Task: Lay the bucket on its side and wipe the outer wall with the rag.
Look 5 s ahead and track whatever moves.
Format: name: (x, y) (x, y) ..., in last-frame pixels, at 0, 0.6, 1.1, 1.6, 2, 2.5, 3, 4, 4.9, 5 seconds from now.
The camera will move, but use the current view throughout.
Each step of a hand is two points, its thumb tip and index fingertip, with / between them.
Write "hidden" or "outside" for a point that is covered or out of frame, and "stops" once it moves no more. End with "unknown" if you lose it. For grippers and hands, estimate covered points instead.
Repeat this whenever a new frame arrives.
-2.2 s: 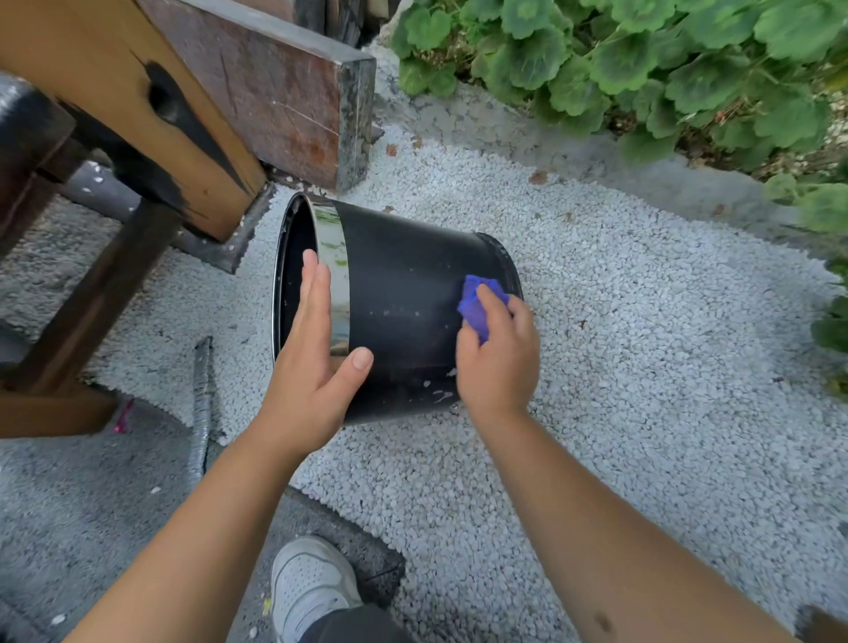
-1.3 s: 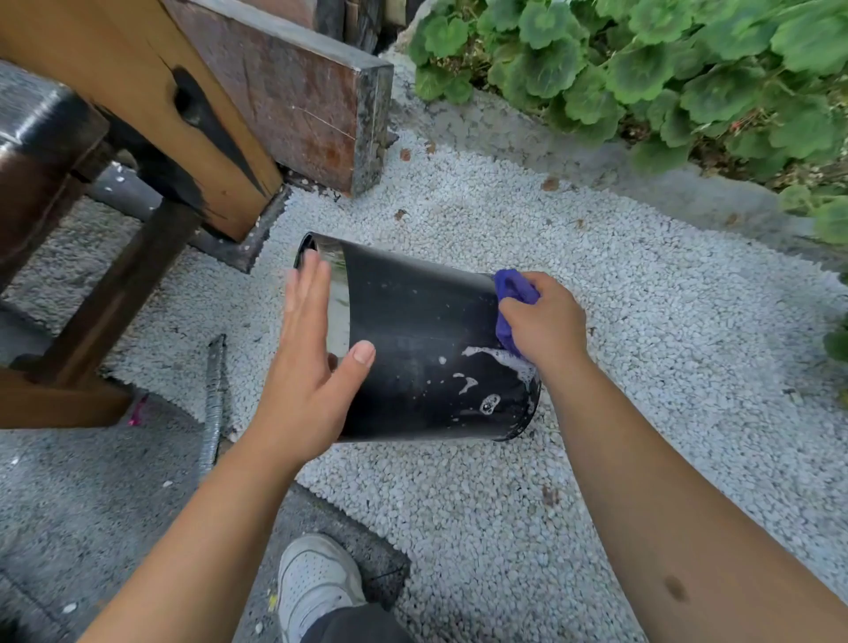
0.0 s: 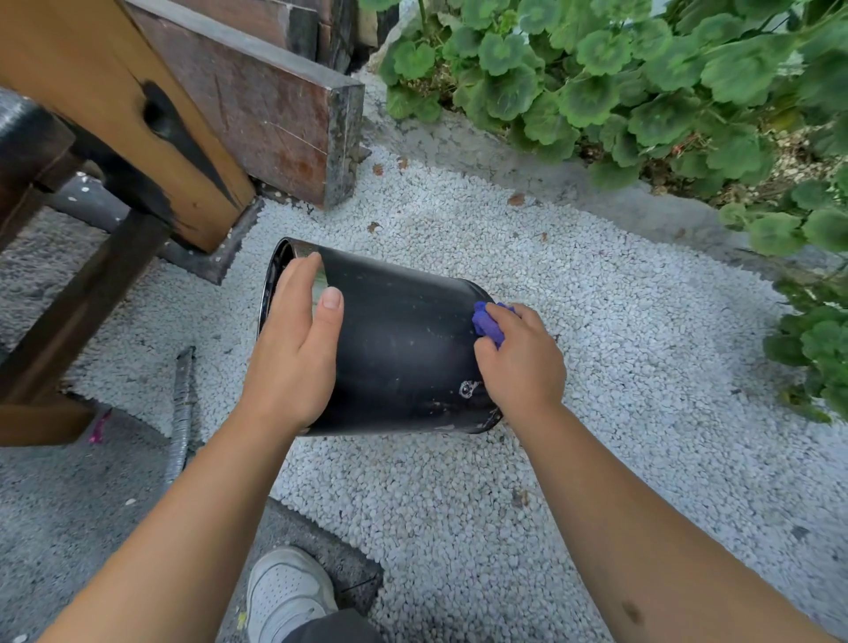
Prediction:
purple rag: (490, 322) (421, 291) (397, 301) (377, 290) (344, 289) (375, 289) (389, 305) (475, 344) (479, 291) (482, 290)
left hand: (331, 289)/(315, 251) (356, 289)/(362, 272) (365, 273)/(376, 237) (325, 260)/(366, 236) (337, 275)/(362, 270) (321, 270)/(333, 250) (307, 285)/(308, 251) (318, 295)/(314, 258) (335, 291)/(312, 233) (324, 278)/(312, 233)
right hand: (489, 339)/(488, 305) (431, 267)/(417, 251) (391, 283)/(388, 262) (390, 293)/(367, 260) (335, 293)/(322, 245) (395, 327)/(391, 280) (389, 323)/(398, 310) (465, 349)/(486, 318) (476, 299)/(482, 264) (478, 293)/(494, 251)

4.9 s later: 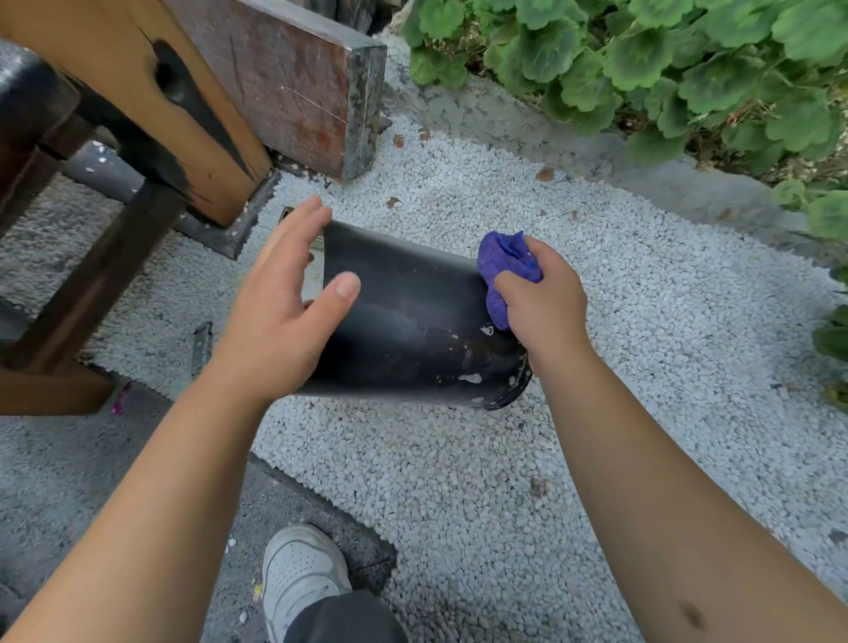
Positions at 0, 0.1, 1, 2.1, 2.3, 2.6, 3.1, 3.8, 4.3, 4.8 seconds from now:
black bucket with silver rim: (398, 316) (399, 315) (404, 308) (406, 299) (424, 299) (406, 299) (406, 287) (405, 285) (403, 285) (409, 268)
purple rag: (506, 272) (509, 271) (499, 286) (496, 232) (363, 256) (450, 279) (510, 277) (407, 293) (505, 307) (527, 279)
left hand: (354, 267)/(329, 205) (343, 253)/(330, 204) (309, 232)/(306, 201) (351, 241)/(350, 214) (336, 226)/(355, 204) (322, 232)/(323, 211) (367, 291)/(329, 217) (331, 275)/(311, 214) (327, 262)/(308, 206) (342, 232)/(327, 174)
right hand: (503, 280)/(509, 242) (505, 274)/(524, 228) (494, 297)/(506, 258) (492, 239)/(522, 173) (355, 287)/(360, 218) (443, 299)/(454, 256) (505, 290)/(516, 249) (397, 322)/(410, 267) (487, 325)/(516, 285) (520, 291)/(545, 249)

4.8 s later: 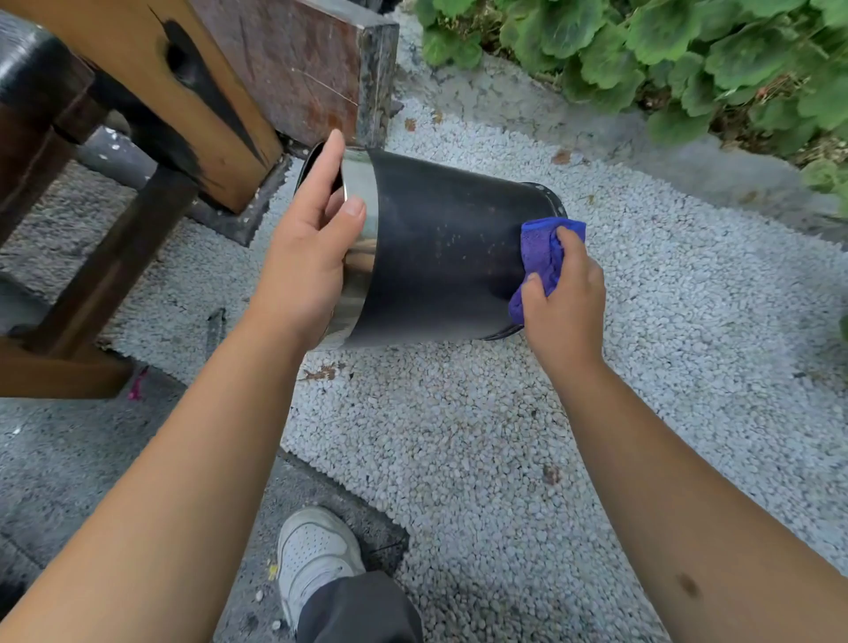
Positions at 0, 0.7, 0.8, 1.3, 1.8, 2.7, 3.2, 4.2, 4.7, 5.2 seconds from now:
black bucket with silver rim: (424, 249) (420, 255) (418, 260) (396, 270) (411, 276) (461, 255) (418, 274) (426, 277) (422, 271) (414, 292)
purple rag: (543, 262) (645, 215) (656, 181) (533, 292) (536, 283) (563, 324) (554, 264) (533, 329) (517, 346) (546, 311)
left hand: (355, 212)/(340, 152) (347, 181)/(355, 187) (339, 201)/(349, 200) (352, 247)/(332, 176) (391, 298)/(369, 200) (421, 255)/(414, 158) (371, 231)/(362, 152) (391, 269)/(378, 174) (379, 251)/(328, 150) (407, 267)/(373, 140)
right hand: (536, 275)/(562, 231) (641, 211)/(641, 202) (652, 181)/(654, 174) (523, 287)/(523, 275) (554, 288)/(547, 290) (526, 339)/(563, 300) (547, 280)/(547, 251) (503, 348)/(534, 308) (486, 368)/(521, 325) (523, 328)/(541, 285)

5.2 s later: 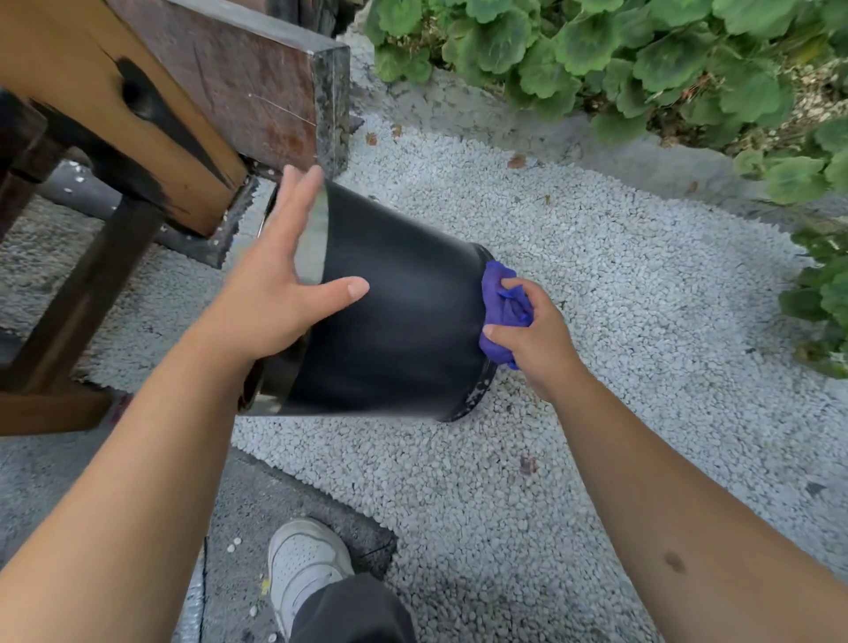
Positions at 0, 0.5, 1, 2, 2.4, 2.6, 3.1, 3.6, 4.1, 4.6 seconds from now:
black bucket with silver rim: (371, 305) (380, 314) (376, 310) (388, 310) (379, 323) (368, 323) (375, 313) (386, 303) (393, 297) (389, 287)
purple rag: (505, 312) (497, 336) (480, 384) (514, 291) (500, 290) (485, 286) (490, 307) (516, 430) (527, 337) (537, 287)
left hand: (362, 282)/(320, 166) (352, 269)/(348, 206) (324, 349)/(288, 271) (334, 274)/(341, 200) (377, 356)/(354, 265) (365, 337)/(339, 257) (393, 299)/(371, 230) (402, 273)/(376, 210) (331, 268)/(315, 232) (342, 259)/(300, 194)
right hand: (486, 328)/(498, 287) (483, 358)/(493, 319) (454, 404)/(481, 369) (503, 301)/(508, 274) (496, 299)/(490, 264) (489, 298)/(494, 235) (499, 328)/(478, 280) (518, 441)/(522, 409) (519, 348)/(533, 323) (530, 294)/(537, 275)

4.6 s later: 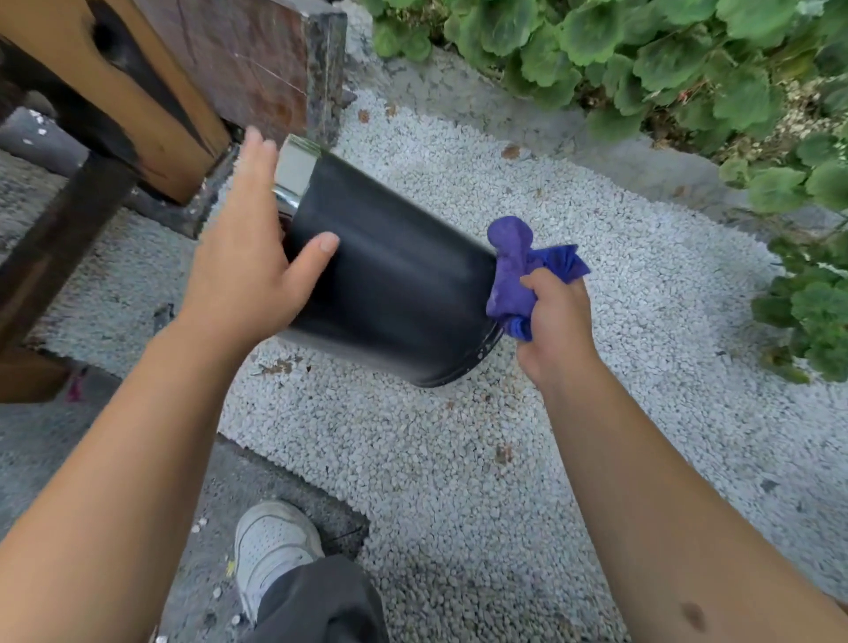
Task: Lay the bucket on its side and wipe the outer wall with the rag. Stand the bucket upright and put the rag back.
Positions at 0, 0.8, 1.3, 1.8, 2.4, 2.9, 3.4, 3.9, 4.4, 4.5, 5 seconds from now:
black bucket with silver rim: (378, 265) (366, 259) (361, 251) (364, 253) (370, 256) (379, 254) (386, 243) (409, 250) (444, 252) (440, 248) (421, 164)
purple rag: (527, 276) (476, 283) (443, 330) (478, 282) (442, 356) (419, 389) (377, 425) (596, 190) (565, 238) (564, 237) (503, 231)
left hand: (330, 232)/(288, 159) (337, 225)/(309, 155) (302, 230)/(243, 148) (340, 239)/(303, 134) (339, 238)/(327, 157) (352, 223)/(323, 144) (352, 273)/(372, 222) (386, 323)/(372, 298) (398, 337)/(406, 327) (375, 326)/(384, 321) (316, 184)/(330, 171)
right hand: (520, 282)/(528, 263) (450, 305)/(466, 270) (418, 356)/(438, 320) (459, 295)/(474, 263) (416, 376)/(444, 345) (396, 403)/(424, 373) (384, 441)/(358, 415) (563, 183)/(575, 183) (536, 218)/(547, 211) (542, 217)/(552, 211) (491, 200)/(505, 199)

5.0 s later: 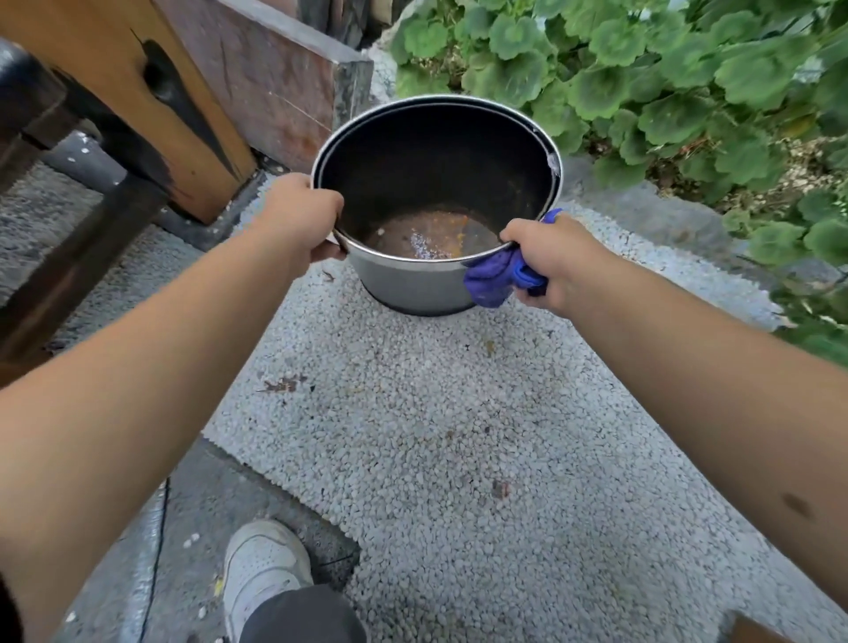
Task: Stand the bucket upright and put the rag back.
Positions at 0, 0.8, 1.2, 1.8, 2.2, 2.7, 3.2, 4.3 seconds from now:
purple rag: (509, 269) (491, 322) (483, 345) (458, 337) (499, 315) hidden hidden hidden
left hand: (335, 217)/(349, 205) (446, 310)/(444, 296) (425, 359)/(408, 301) (420, 324)/(423, 324) (422, 271)/(416, 289) unknown
right hand: (499, 240)/(512, 240) (502, 324)/(463, 296) (529, 331)/(539, 271) (486, 373)/(480, 342) (554, 334)/(579, 312) unknown

